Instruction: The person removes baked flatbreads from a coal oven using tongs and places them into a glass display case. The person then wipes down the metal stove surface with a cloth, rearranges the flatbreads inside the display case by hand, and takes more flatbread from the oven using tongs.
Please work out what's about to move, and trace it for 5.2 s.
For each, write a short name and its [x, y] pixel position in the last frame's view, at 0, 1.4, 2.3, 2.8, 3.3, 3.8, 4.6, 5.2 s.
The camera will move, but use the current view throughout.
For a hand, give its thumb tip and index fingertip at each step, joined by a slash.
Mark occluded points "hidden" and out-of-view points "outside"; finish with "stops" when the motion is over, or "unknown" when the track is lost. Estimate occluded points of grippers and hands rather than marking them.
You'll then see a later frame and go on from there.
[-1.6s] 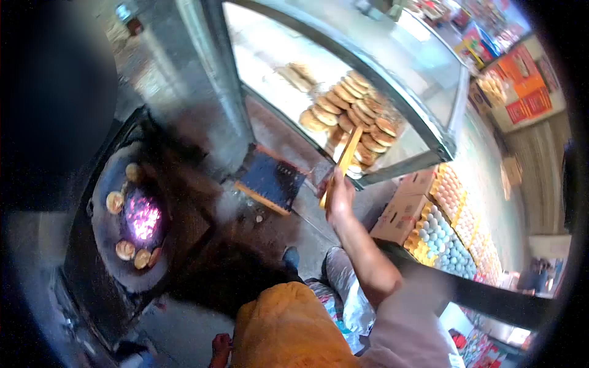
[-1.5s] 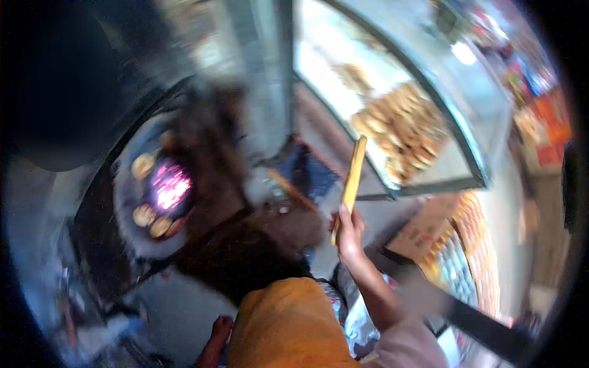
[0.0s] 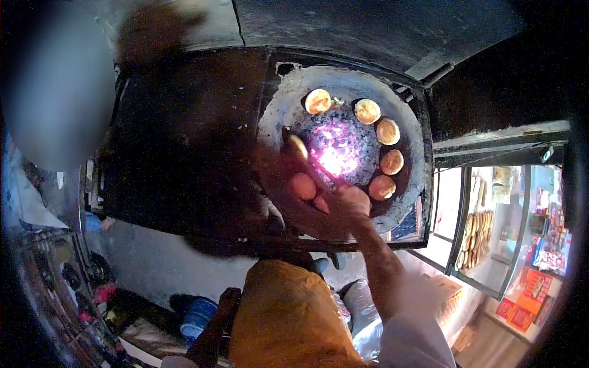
wooden tongs: [322, 172] [482, 264] [480, 266] [479, 243] [479, 254] [451, 271] [387, 233] [344, 103]
round golden flatbread: [297, 147] [486, 262] [490, 262] [485, 252] hidden hidden hidden hidden
left hand: [236, 294]/[238, 297] [326, 300]/[322, 299] [327, 298]/[322, 299] [311, 306]/[306, 305] [319, 299]/[314, 299] [305, 302]/[299, 302] [242, 290]/[241, 293] [236, 298]/[233, 298]
right hand: [325, 198]/[337, 188] [484, 268]/[485, 258] [482, 266]/[477, 260] [482, 240]/[476, 239] [485, 253]/[480, 247] [446, 290]/[436, 285] [399, 263]/[407, 244] [364, 116]/[368, 102]

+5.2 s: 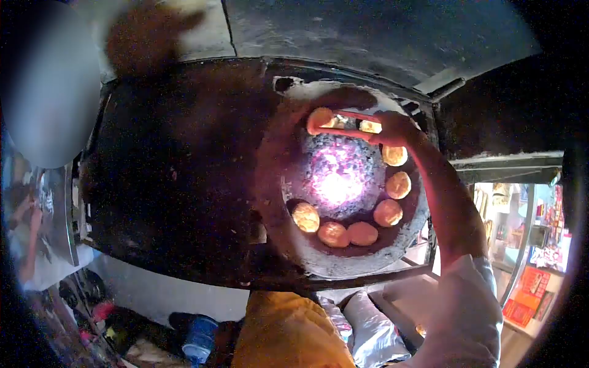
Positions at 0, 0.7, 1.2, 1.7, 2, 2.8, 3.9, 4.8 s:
wooden tongs: [352, 125] [422, 229] [453, 286] [458, 309] [458, 309] [484, 269] [402, 299] [398, 152]
round golden flatbread: [320, 121] [376, 207] [446, 251] [440, 290] [443, 286] [490, 264] hidden hidden
left hand: [239, 326]/[235, 326] [245, 306]/[246, 307] [333, 315]/[328, 313] [468, 293]/[471, 289] [470, 292]/[469, 289] [385, 316]/[382, 310] [244, 321]/[242, 319] [235, 337]/[232, 335]
right hand: [374, 142]/[377, 125] [443, 252]/[456, 240] [448, 305]/[445, 297] [458, 324]/[463, 311] [458, 327]/[462, 313] [481, 270]/[475, 269] [396, 329]/[401, 316] [405, 170]/[409, 166]

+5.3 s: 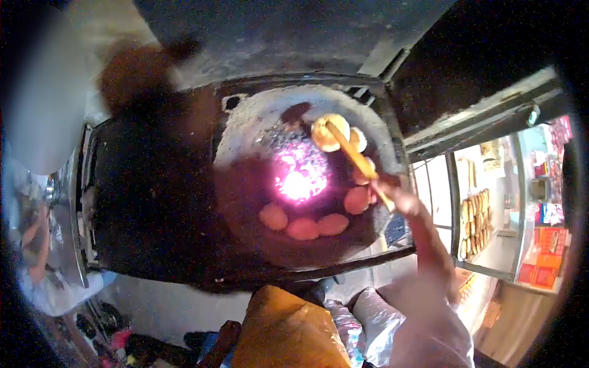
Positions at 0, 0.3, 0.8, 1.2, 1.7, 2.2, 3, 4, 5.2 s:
wooden tongs: [357, 161] [421, 267] [482, 256] [483, 238] [449, 259] [362, 264] [298, 228] [455, 267] [454, 227]
round golden flatbread: [329, 132] [416, 223] [487, 235] [484, 237] hidden hidden hidden hidden hidden
round golden flatbread: [273, 217] [273, 217] [273, 217] [273, 217] [273, 217] [273, 217] [271, 215] [454, 222] [495, 228]
left hand: [239, 328]/[239, 328] [255, 306]/[255, 306] [306, 318]/[302, 318] [325, 330]/[321, 330] [303, 323]/[296, 321] [233, 319]/[235, 319] [240, 323]/[240, 324] [303, 312]/[299, 314] [283, 313]/[280, 312]
right hand: [375, 189]/[370, 182] [428, 299]/[402, 287] [480, 261]/[473, 259] [487, 236]/[481, 236] [444, 281]/[438, 277] [380, 296]/[386, 273] [326, 240]/[324, 222] [453, 283]/[446, 280] [447, 257]/[447, 245]

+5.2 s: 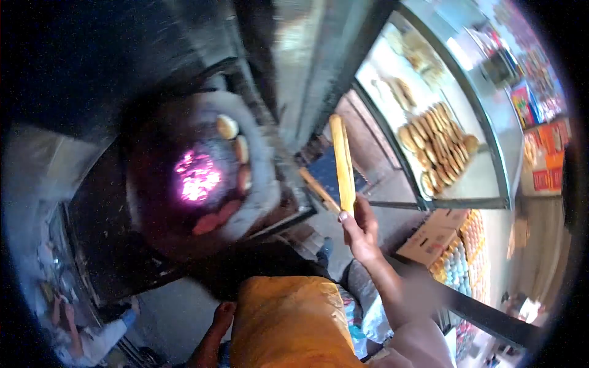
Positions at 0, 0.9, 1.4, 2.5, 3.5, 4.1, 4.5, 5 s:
wooden tongs: [343, 167] [208, 141] [222, 147] [458, 150] [219, 243] [199, 221] [214, 227] [340, 259]
round golden flatbread: [226, 126] [225, 127] [227, 131] [467, 150] hidden hidden hidden hidden
round golden flatbread: [206, 224] [206, 224] [206, 224] [206, 224] [206, 224] [202, 224] [206, 212] [308, 219]
left hand: [232, 305]/[232, 305] [210, 313]/[216, 314] [205, 308]/[210, 309] [273, 315]/[271, 317] [207, 323]/[212, 323] [219, 326]/[223, 329] [215, 325]/[221, 323] [282, 283]/[285, 268]
right hand: [343, 211]/[349, 193] [210, 157]/[227, 145] [225, 158]/[231, 149] [459, 144]/[450, 144] [247, 263]/[238, 235] [219, 204]/[202, 197] [238, 249]/[235, 229] [355, 289]/[347, 279]

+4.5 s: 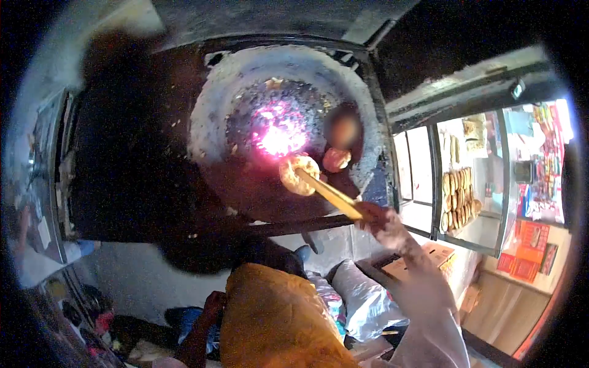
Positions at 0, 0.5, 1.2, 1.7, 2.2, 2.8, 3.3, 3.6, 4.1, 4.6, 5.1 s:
wooden tongs: [331, 195] [412, 253] [453, 242] [402, 231] [370, 184] [354, 160] [441, 232] [459, 232] [447, 233] [381, 192] [349, 148]
round golden flatbread: [299, 174] [392, 216] [463, 225] [461, 223] [461, 223] [461, 223] [461, 223] [461, 223] [461, 223] hidden hidden
round golden flatbread: [343, 130] [343, 130] [343, 130] [343, 130] [343, 130] [338, 131] [465, 204] [482, 224] [483, 228] hidden hidden
left hand: [220, 295]/[224, 293] [377, 263]/[378, 251] [336, 289]/[331, 282] [266, 282]/[264, 278] [216, 281]/[216, 277] [213, 282]/[217, 280] [241, 259]/[241, 258] [273, 273]/[271, 271] [261, 270]/[260, 271] [213, 275]/[213, 272] [227, 296]/[229, 292]
right hand: [359, 225]/[356, 204] [418, 278]/[408, 270] [453, 245]/[447, 241] [401, 271]/[406, 250] [379, 207]/[386, 195] [362, 181]/[360, 182] [439, 246]/[429, 245] [460, 233]/[451, 232] [444, 245]/[434, 242] [395, 216]/[397, 192] [361, 154]/[374, 150]

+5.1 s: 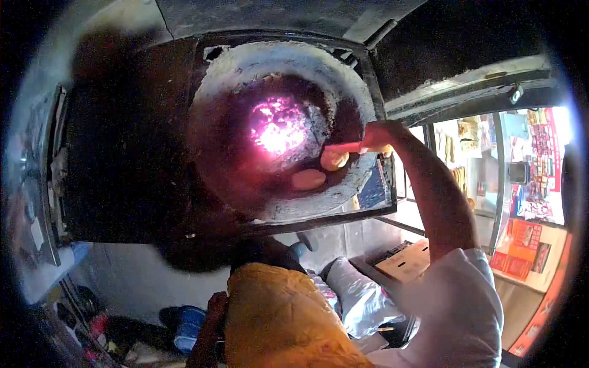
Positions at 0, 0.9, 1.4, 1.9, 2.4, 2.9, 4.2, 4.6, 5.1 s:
wooden tongs: [350, 147] [408, 242] [441, 256] [461, 228] [457, 230] [383, 233] [337, 182] [341, 218] [344, 209]
round golden flatbread: [334, 158] [368, 194] [420, 208] [463, 216] [464, 219] hidden hidden hidden hidden
round pale flatbread: [308, 179] [308, 179] [308, 179] hidden hidden hidden [304, 169] [308, 177] [311, 166]
left hand: [224, 296]/[225, 292] [356, 217]/[352, 207] [417, 239]/[409, 233] [355, 285]/[348, 286] [334, 290]/[326, 289] [262, 277]/[261, 275] [236, 281]/[240, 275] [300, 208]/[297, 190] [264, 209]/[269, 197]
right hand: [363, 153]/[374, 149] [419, 275]/[405, 261] [441, 279]/[431, 269] [461, 227]/[456, 225] [456, 230]/[448, 227] [380, 271]/[394, 251] [357, 196]/[355, 191] [361, 257]/[355, 237] [364, 248]/[361, 230]

